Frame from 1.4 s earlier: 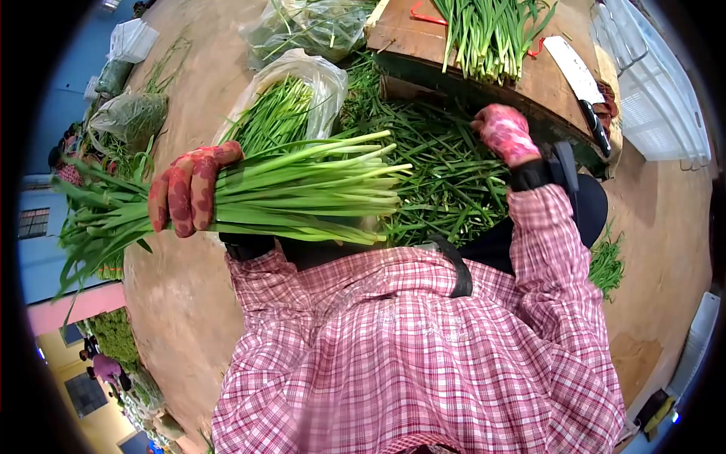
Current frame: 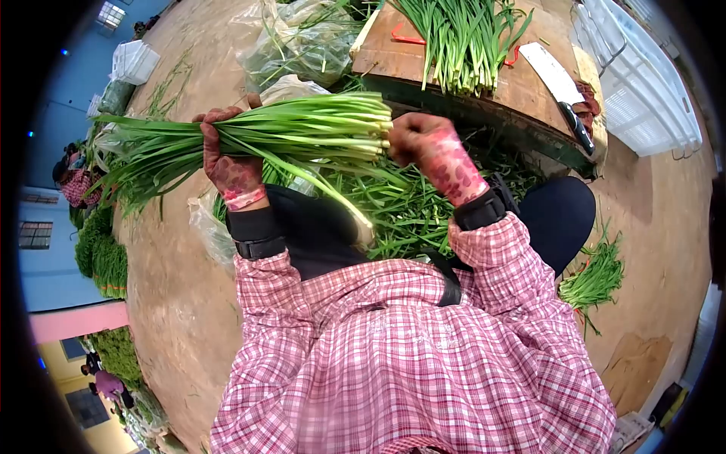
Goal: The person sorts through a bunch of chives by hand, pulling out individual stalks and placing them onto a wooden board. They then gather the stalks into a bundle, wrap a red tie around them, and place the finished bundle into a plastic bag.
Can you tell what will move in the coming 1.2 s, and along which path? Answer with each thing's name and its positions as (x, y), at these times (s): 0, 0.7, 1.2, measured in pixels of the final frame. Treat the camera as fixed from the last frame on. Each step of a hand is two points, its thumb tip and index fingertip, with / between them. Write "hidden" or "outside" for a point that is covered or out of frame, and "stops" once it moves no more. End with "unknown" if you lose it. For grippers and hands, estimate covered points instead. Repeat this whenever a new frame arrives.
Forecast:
left hand: (203, 132)/(197, 120) (232, 113)/(246, 107) (225, 118)/(231, 114)
right hand: (390, 132)/(388, 137) (388, 115)/(390, 116) (459, 116)/(460, 119)

